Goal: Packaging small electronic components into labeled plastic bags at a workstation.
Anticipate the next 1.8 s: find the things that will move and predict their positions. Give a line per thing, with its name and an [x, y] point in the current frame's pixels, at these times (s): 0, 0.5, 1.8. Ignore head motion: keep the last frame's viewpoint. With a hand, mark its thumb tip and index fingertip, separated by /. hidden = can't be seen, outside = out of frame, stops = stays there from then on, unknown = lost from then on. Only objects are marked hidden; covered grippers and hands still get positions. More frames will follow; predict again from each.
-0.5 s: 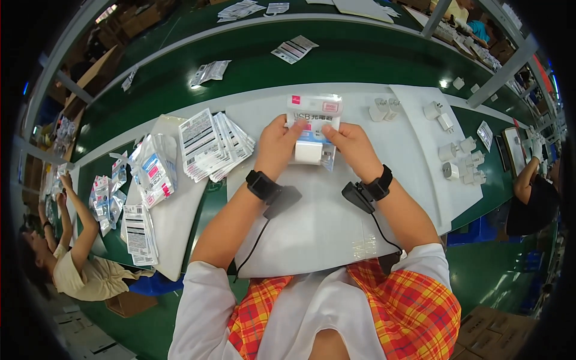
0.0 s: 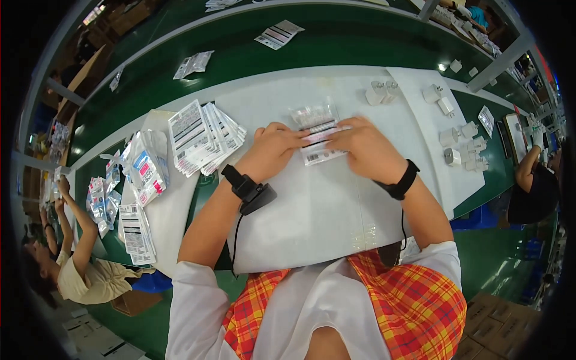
labeled plastic bag with white USB charger: [319, 135] [309, 125] [295, 123]
thin white adhesive backing strip: [319, 137] hidden [393, 237]
left hand: [295, 149]/[303, 143] [287, 149]/[299, 136] [275, 142]/[287, 132]
right hand: [341, 142]/[330, 139] [305, 157]/[305, 156] [393, 235]/[395, 232]

